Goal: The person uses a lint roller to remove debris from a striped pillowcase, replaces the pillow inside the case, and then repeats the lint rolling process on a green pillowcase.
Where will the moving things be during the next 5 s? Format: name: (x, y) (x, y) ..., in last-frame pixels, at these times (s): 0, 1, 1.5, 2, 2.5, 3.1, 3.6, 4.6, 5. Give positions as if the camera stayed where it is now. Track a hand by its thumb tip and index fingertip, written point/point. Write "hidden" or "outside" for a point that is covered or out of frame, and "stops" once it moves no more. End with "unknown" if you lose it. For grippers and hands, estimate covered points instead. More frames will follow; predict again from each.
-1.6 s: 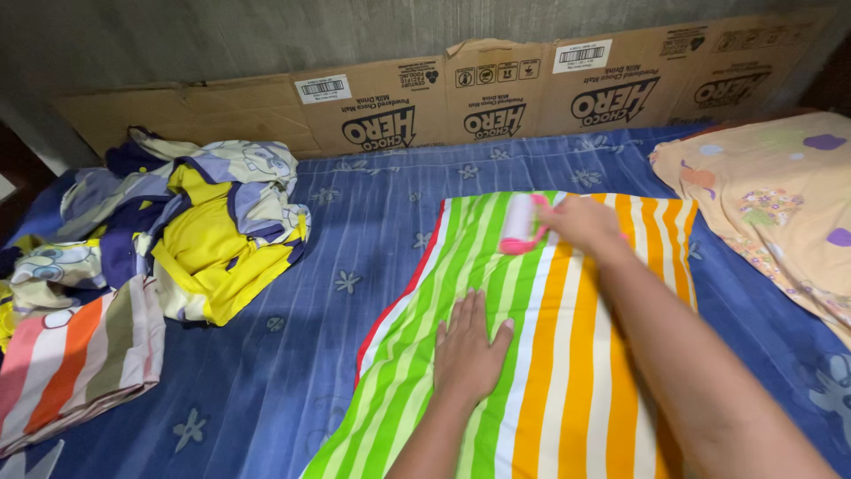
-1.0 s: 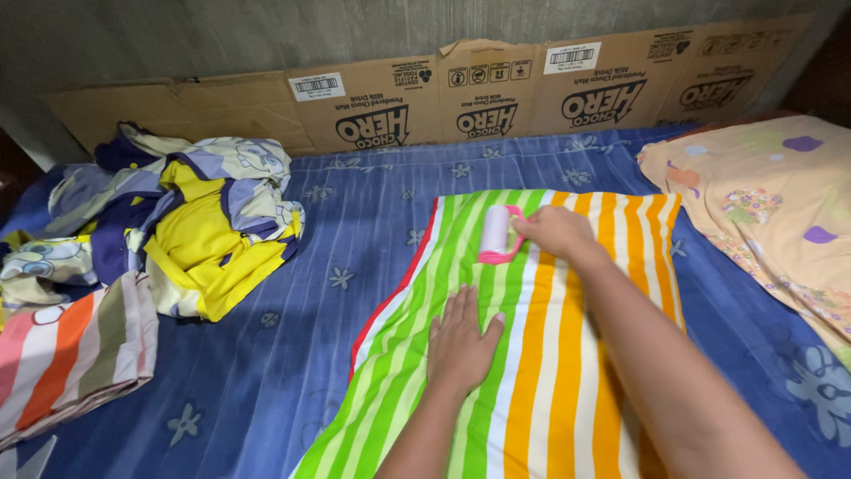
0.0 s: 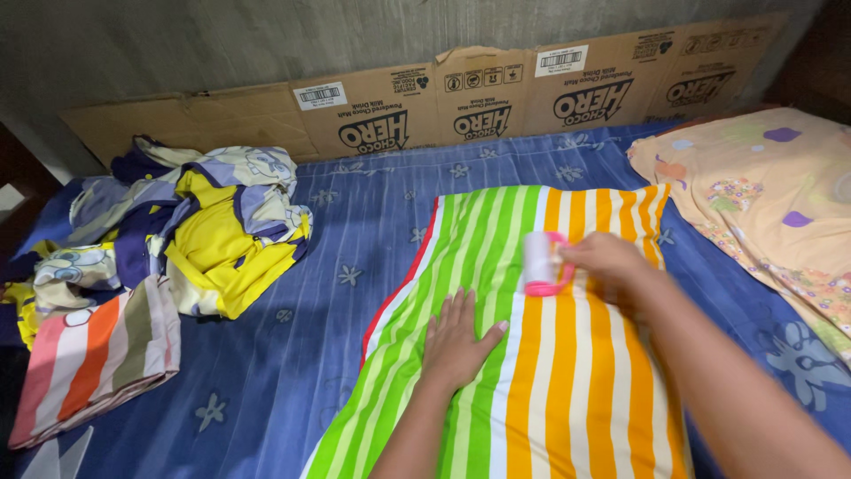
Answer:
pink lint roller: (549, 263) (569, 284) (532, 301) (500, 328) (466, 376) (473, 415) (494, 460) outside (607, 419)
green and orange striped pillowcase: (516, 333) (516, 333) (516, 333) (516, 333) (516, 333) (516, 333) (516, 333) (517, 379) (507, 374)
left hand: (505, 326)/(467, 290) (497, 400)/(497, 352) (494, 385)/(468, 347) (437, 369)/(440, 351) (434, 369)/(418, 364) (422, 386)/(410, 369) (412, 376)/(379, 382) (393, 422)/(343, 436) (377, 355)/(359, 356)
right hand: (560, 255)/(578, 269) (580, 274)/(608, 304) (542, 292)/(560, 304) (513, 316)/(540, 329) (477, 360)/(512, 380) (491, 404)/(516, 425) (511, 449)/(548, 471) outside (561, 466)/(582, 414)

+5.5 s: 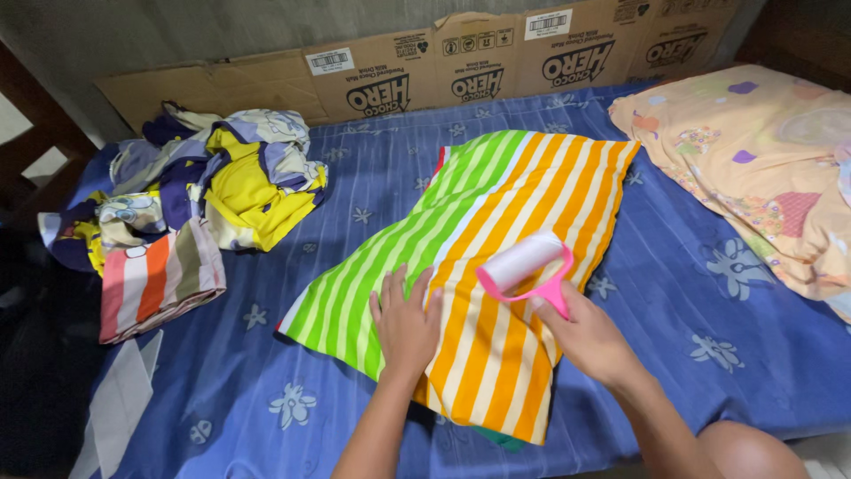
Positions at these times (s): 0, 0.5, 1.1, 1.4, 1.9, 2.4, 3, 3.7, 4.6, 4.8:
pink lint roller: (529, 273) (545, 378) (563, 391) (490, 286) (477, 276) (505, 292) (582, 291) (563, 283) (515, 238) (595, 262)
left hand: (439, 295)/(429, 271) (425, 298)/(423, 272) (436, 302)/(422, 278) (441, 288)/(425, 259) (438, 289)/(425, 258) (445, 297)/(443, 259) (460, 274)/(436, 256) (460, 280)/(456, 243) (491, 272)/(456, 228) (493, 278)/(469, 229)
right hand: (536, 302)/(537, 298) (566, 374)/(587, 404) (584, 379)/(605, 414) (519, 284)/(539, 313) (497, 272)/(518, 298) (525, 289)/(538, 307) (602, 294)/(616, 317) (578, 279)/(591, 303) (537, 229)/(544, 244) (610, 249)/(612, 263)

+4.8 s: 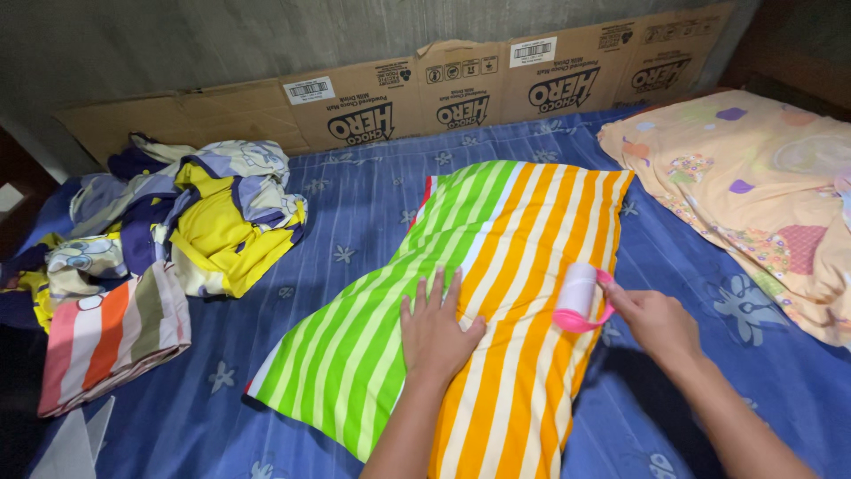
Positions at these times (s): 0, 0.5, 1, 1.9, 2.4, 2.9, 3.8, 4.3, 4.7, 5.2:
pink lint roller: (585, 298) (543, 268) (498, 248) (575, 267) (563, 254) (582, 274) (501, 250) (519, 262) (578, 317) (554, 283)
green and orange striped pillowcase: (465, 295) (465, 295) (465, 295) (465, 295) (465, 295) (447, 304) (423, 314) stops
left hand: (480, 321)/(453, 269) (478, 326)/(456, 273) (477, 329)/(454, 273) (520, 286)/(481, 244) (524, 287)/(492, 251) (507, 381)/(516, 339) (524, 347)/(466, 268) (519, 349)/(468, 268) (520, 354)/(483, 271) (528, 313)/(486, 276)
right hand: (599, 285)/(603, 298) (564, 258)/(573, 277) (517, 240)/(524, 256) (597, 256)/(601, 275) (587, 245)/(590, 273) (602, 273)/(619, 286) (512, 268)/(512, 252) (538, 283)/(532, 260) (597, 339)/(592, 310) (573, 310)/(569, 283)

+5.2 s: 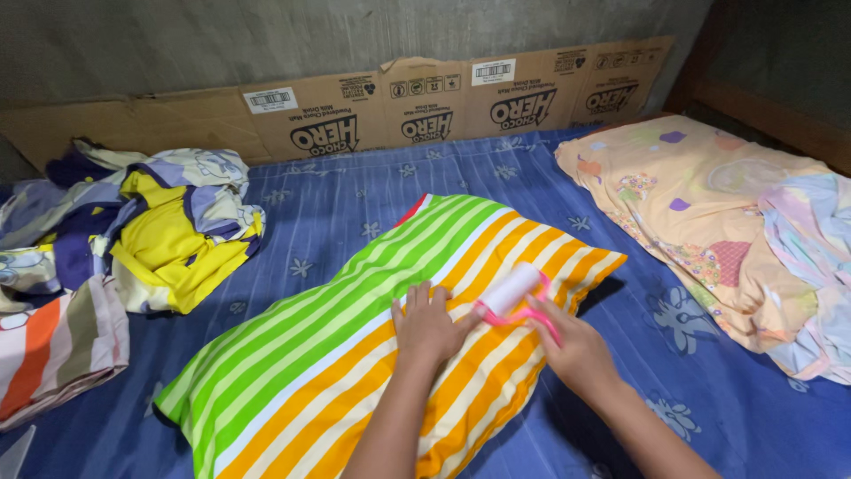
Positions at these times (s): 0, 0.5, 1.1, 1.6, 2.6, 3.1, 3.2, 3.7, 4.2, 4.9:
pink lint roller: (516, 299) (494, 261) (518, 254) (514, 254) (605, 313) (595, 222) (555, 232) (681, 314) (691, 310) (691, 310)
green and orange striped pillowcase: (386, 330) (386, 330) (386, 330) (386, 330) (386, 330) (386, 330) (386, 330) (386, 330) (399, 329) (417, 339)
left hand: (491, 330)/(450, 292) (489, 340)/(458, 279) (497, 330)/(467, 275) (502, 339)/(469, 279) (505, 325)/(470, 270) (503, 324)/(470, 269) (503, 324)/(470, 269) (487, 325)/(464, 281) (285, 424)/(208, 419) (263, 464)/(259, 450)
right hand: (534, 326)/(530, 299) (512, 279)/(510, 258) (529, 273)/(530, 254) (535, 272)/(531, 252) (620, 322)/(616, 311) (615, 246)/(614, 232) (580, 245)/(577, 234) (686, 335)/(693, 310) (391, 373)/(390, 328) (465, 299)/(473, 275)

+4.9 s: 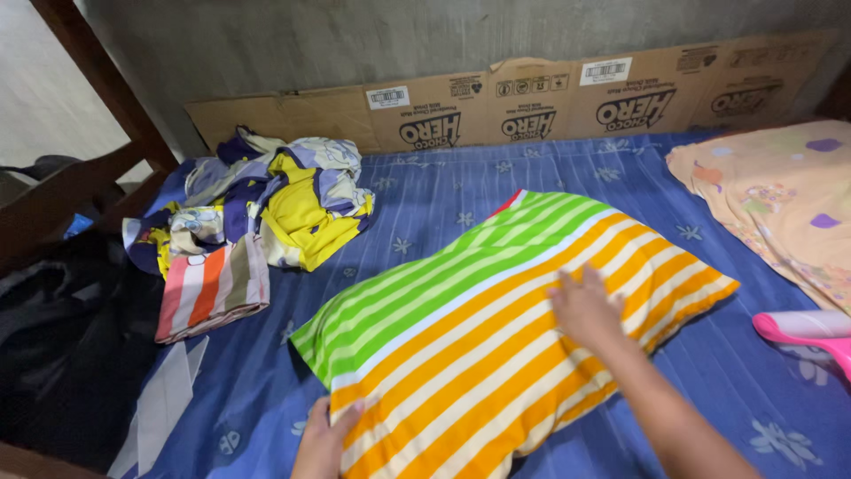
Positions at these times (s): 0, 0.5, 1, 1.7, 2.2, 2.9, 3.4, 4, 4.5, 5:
green and orange striped pillowcase: (495, 326) (526, 306) (524, 288) (546, 293) (563, 287) (570, 305) (542, 315) (594, 350) (637, 343) (631, 333)
teal green pillow: hidden (398, 442) (406, 410) (429, 428) (433, 385) (410, 371) (318, 326) (317, 345) (338, 328) (320, 272)
left hand: (358, 396)/(353, 387) (372, 377)/(348, 394) (378, 395)/(386, 381) (376, 354)/(379, 346) (419, 398)/(387, 330) (342, 357)/(324, 354) (273, 302)/(240, 274) (285, 313)/(255, 280) (399, 396)/(429, 364) (293, 287)/(312, 257)
right hand: (551, 292)/(562, 272) outside/(449, 441) (527, 397)/(523, 394) (381, 353)/(356, 340) (400, 262)/(371, 260) (658, 244)/(679, 249) (805, 258)/(801, 262) (767, 255)/(826, 242) (616, 329)/(613, 326) (715, 305)/(713, 305)

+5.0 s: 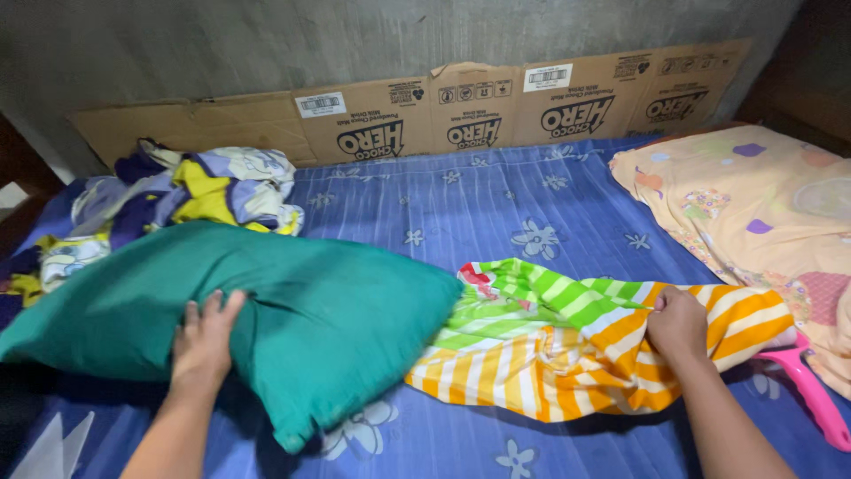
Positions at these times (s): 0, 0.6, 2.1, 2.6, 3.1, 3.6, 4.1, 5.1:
green and orange striped pillowcase: (585, 339) (576, 338) (598, 86) (516, 300) (527, 337) (530, 330) stops
left hand: (216, 332)/(237, 294) (433, 308)/(447, 243) outside (357, 406)/(360, 397) outside (477, 402)/(461, 360) (401, 430)/(384, 397) (446, 316)/(431, 286)
right hand: (661, 307)/(659, 307) (602, 371)/(607, 335) outside (709, 455)/(679, 429) outside/(738, 473) (503, 406)/(509, 369) (677, 407)/(699, 377) (583, 321)/(600, 294)

